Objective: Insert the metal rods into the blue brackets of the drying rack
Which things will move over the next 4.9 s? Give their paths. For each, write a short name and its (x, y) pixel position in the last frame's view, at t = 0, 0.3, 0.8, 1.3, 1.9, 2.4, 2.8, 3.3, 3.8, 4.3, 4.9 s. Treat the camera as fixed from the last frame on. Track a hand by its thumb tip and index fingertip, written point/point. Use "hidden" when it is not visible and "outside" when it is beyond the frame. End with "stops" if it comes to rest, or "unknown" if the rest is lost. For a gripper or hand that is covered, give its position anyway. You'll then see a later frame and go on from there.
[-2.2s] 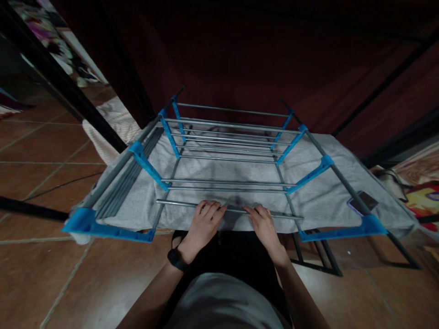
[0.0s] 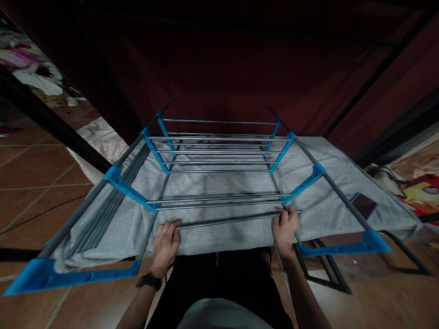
left hand: (175, 231)/(181, 224) (169, 233)/(175, 226) (168, 228)/(171, 220) (167, 229)/(170, 223) (168, 229)/(170, 222) (168, 230)/(170, 223) (168, 230)/(171, 223) (168, 230)/(171, 224) (170, 233)/(170, 229) (173, 234)/(172, 230) (173, 234)/(174, 227)
right hand: (279, 217)/(278, 210) (288, 215)/(291, 206) (292, 211)/(296, 209) (292, 211)/(294, 211) (292, 212)/(293, 210) (291, 211)/(295, 209) (291, 210)/(295, 210) (291, 210)/(296, 210) (292, 213)/(298, 210) (290, 213)/(298, 211) (288, 213)/(295, 212)

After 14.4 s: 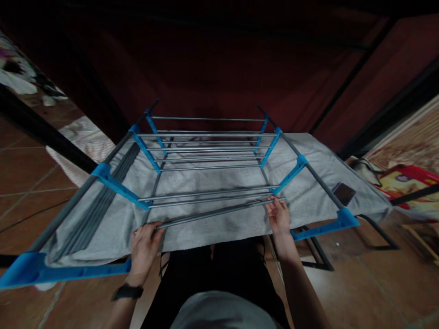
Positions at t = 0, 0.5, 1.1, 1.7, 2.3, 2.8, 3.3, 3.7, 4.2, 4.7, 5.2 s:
gray metal rod: (215, 212) (217, 209) (220, 202) (220, 200) (216, 194) (216, 193) (216, 190) (216, 187) (217, 184) (206, 184) (208, 185)
left hand: (164, 229)/(163, 225) (162, 229)/(161, 224) (166, 227)/(165, 223) (165, 224)/(165, 220) (155, 214)/(156, 210) (153, 209)/(157, 203) (152, 203)/(158, 193) (152, 197)/(159, 187) (154, 194)/(161, 185) stops
right hand: (275, 199)/(278, 201) (276, 190)/(279, 197) (276, 180)/(279, 185) (278, 178)/(279, 183) (278, 177)/(280, 182) (277, 178)/(280, 184) (277, 177)/(280, 183) (277, 177)/(280, 183) (277, 177)/(280, 183) (263, 182)/(266, 183) (237, 181)/(238, 180)

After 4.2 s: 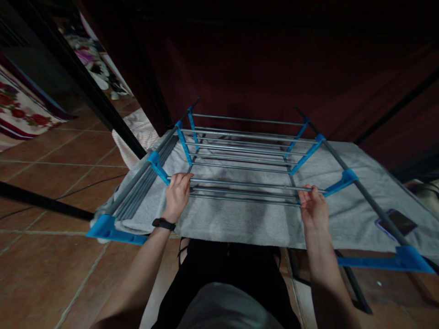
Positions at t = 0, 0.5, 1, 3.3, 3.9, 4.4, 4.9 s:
gray metal rod: (246, 185) (235, 183) (237, 183) (237, 182) (238, 182) (236, 182) (233, 182)
right hand: (312, 188)/(315, 194) (296, 190)/(299, 192) (268, 185)/(268, 184) (265, 183)/(262, 183) (265, 182)/(261, 183) (273, 183)/(271, 184) (321, 202)/(339, 200)

